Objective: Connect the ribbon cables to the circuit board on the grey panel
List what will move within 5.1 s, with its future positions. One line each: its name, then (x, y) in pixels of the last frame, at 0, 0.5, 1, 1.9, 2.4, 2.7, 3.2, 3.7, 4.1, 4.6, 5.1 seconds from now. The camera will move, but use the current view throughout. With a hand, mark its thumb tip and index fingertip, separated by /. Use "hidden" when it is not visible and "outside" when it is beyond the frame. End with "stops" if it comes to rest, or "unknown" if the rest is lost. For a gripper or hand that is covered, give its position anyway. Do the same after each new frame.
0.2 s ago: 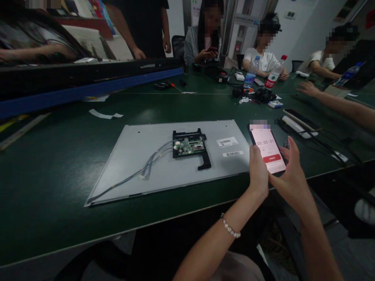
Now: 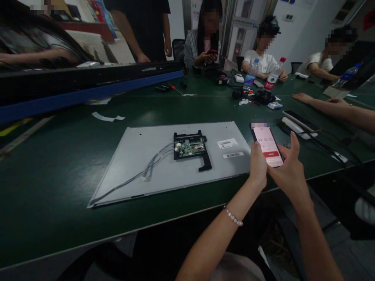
smartphone: (267, 145) (264, 140) (261, 134) (263, 139) stops
circuit board in black bracket: (190, 147) (190, 147) (190, 147) (190, 147) (191, 152) (190, 152) (193, 154) stops
left hand: (259, 144)/(265, 144) (266, 145)/(270, 146) (273, 164)/(270, 155) (174, 175)/(162, 159) (176, 176)/(162, 162) (178, 177)/(163, 163) (168, 176)/(158, 159) (126, 124)/(121, 118) (119, 123)/(119, 125) (116, 127)/(121, 128) (154, 143)/(157, 145)
right hand: (266, 161)/(293, 134) (266, 149)/(282, 128) (263, 145)/(279, 123) (236, 161)/(236, 148) (206, 163)/(201, 134) (198, 161)/(189, 133) (199, 164)/(192, 136) (203, 139)/(198, 129) (205, 136)/(199, 128) (205, 137)/(199, 129) (201, 139)/(196, 129)

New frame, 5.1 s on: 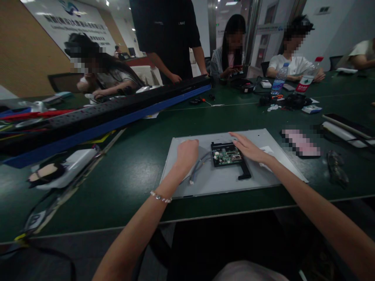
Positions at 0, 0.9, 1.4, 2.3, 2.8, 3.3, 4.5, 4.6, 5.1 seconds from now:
long white ribbon cable: hidden hidden (201, 143) (203, 147) (203, 147) (198, 148) (199, 159) stops
short white ribbon cable: hidden (208, 142) (233, 141) hidden hidden (226, 142) stops
left hand: (192, 145)/(194, 147) (206, 147)/(206, 142) (213, 150)/(210, 144) (202, 142)/(201, 132) (200, 145)/(204, 139) (193, 142)/(193, 141) (197, 155)/(199, 155) (198, 156)/(199, 156) (194, 152)/(198, 150)
right hand: (233, 142)/(227, 133) (211, 145)/(208, 146) (231, 142)/(228, 143) (229, 143)/(225, 144) (229, 142)/(224, 138) (225, 145)/(218, 141) (210, 172)/(204, 173) stops

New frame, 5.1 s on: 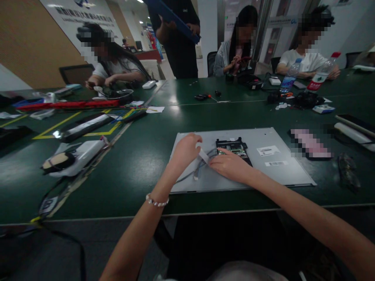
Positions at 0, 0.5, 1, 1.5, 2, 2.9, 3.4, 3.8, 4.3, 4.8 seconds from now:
circuit board in black bracket: (233, 151) (233, 151) (233, 151) (233, 151) (233, 151) (233, 151) (233, 151) (165, 148) (155, 137) (155, 136)
long white ribbon cable: (203, 155) (203, 154) (203, 153) (208, 159) (208, 159) (140, 153) (140, 153) (140, 153) (140, 153) hidden
left hand: (199, 148)/(203, 146) (208, 163)/(210, 163) (208, 163)/(210, 161) (206, 164)/(208, 159) (205, 161)/(207, 154) (201, 162)/(206, 160) (202, 162)/(207, 160) (176, 163)/(171, 148) (168, 143)/(158, 133) (143, 147)/(138, 144)
right hand: (214, 167)/(211, 170) (215, 169)/(213, 171) (214, 191)/(207, 170) (245, 171)/(234, 150) (279, 165)/(270, 150) (219, 159)/(218, 146) (201, 158)/(201, 146) stops

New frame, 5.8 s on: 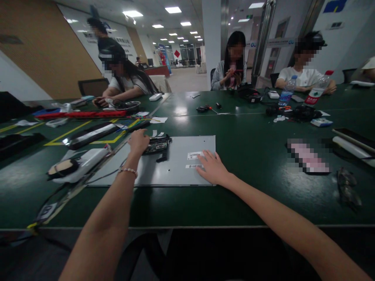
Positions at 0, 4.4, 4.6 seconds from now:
grey display panel: (163, 161) (194, 177) (201, 178)
left hand: (154, 134)/(150, 131) (141, 160)/(141, 156) (150, 163)/(148, 156)

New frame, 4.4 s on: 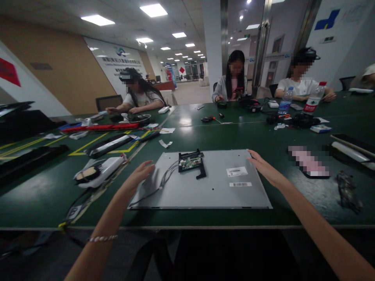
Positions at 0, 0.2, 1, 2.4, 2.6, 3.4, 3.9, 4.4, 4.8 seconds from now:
grey display panel: (203, 178) (209, 178) (222, 179) (228, 177) stops
circuit board in black bracket: (190, 162) (190, 162) (190, 162) (226, 175) (226, 176) (231, 172) stops
left hand: (155, 166)/(154, 162) (163, 167)/(161, 162) (189, 179)/(183, 167) (218, 188)/(214, 157) (206, 194)/(203, 161) (210, 197)/(205, 167) (210, 187)/(205, 165) (177, 145)/(174, 141) (179, 143)/(174, 142)
right hand: (250, 158)/(247, 150) (252, 159)/(253, 150) (254, 167)/(255, 160) (254, 167)/(255, 159) (254, 168)/(255, 160) (238, 178)/(236, 154) (239, 181)/(235, 157) (237, 173)/(234, 156) (238, 169)/(236, 155)

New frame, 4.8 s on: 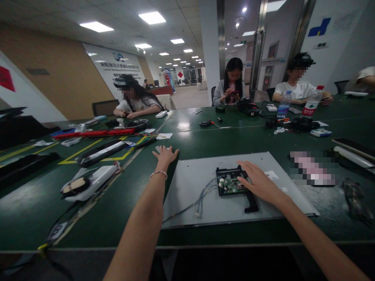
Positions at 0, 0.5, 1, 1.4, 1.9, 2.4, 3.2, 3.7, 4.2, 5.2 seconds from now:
short white ribbon cable: hidden hidden (185, 143) (244, 171) (244, 171) (245, 165) hidden hidden hidden hidden
left hand: (178, 150)/(172, 148) (174, 150)/(173, 151) (185, 148)/(188, 143) (239, 180)/(247, 171) (237, 176)/(241, 168) (229, 198)/(226, 161) (224, 196)/(225, 163) (225, 197)/(226, 163) (175, 153)/(177, 151) (168, 156)/(169, 152)
right hand: (240, 178)/(237, 163) (241, 176)/(237, 162) (242, 175)/(238, 162) (243, 176)/(238, 169) (244, 176)/(240, 175) (246, 165)/(242, 164) (237, 169)/(232, 169) (236, 170)/(232, 169) (243, 162)/(235, 159) (245, 163)/(237, 160)

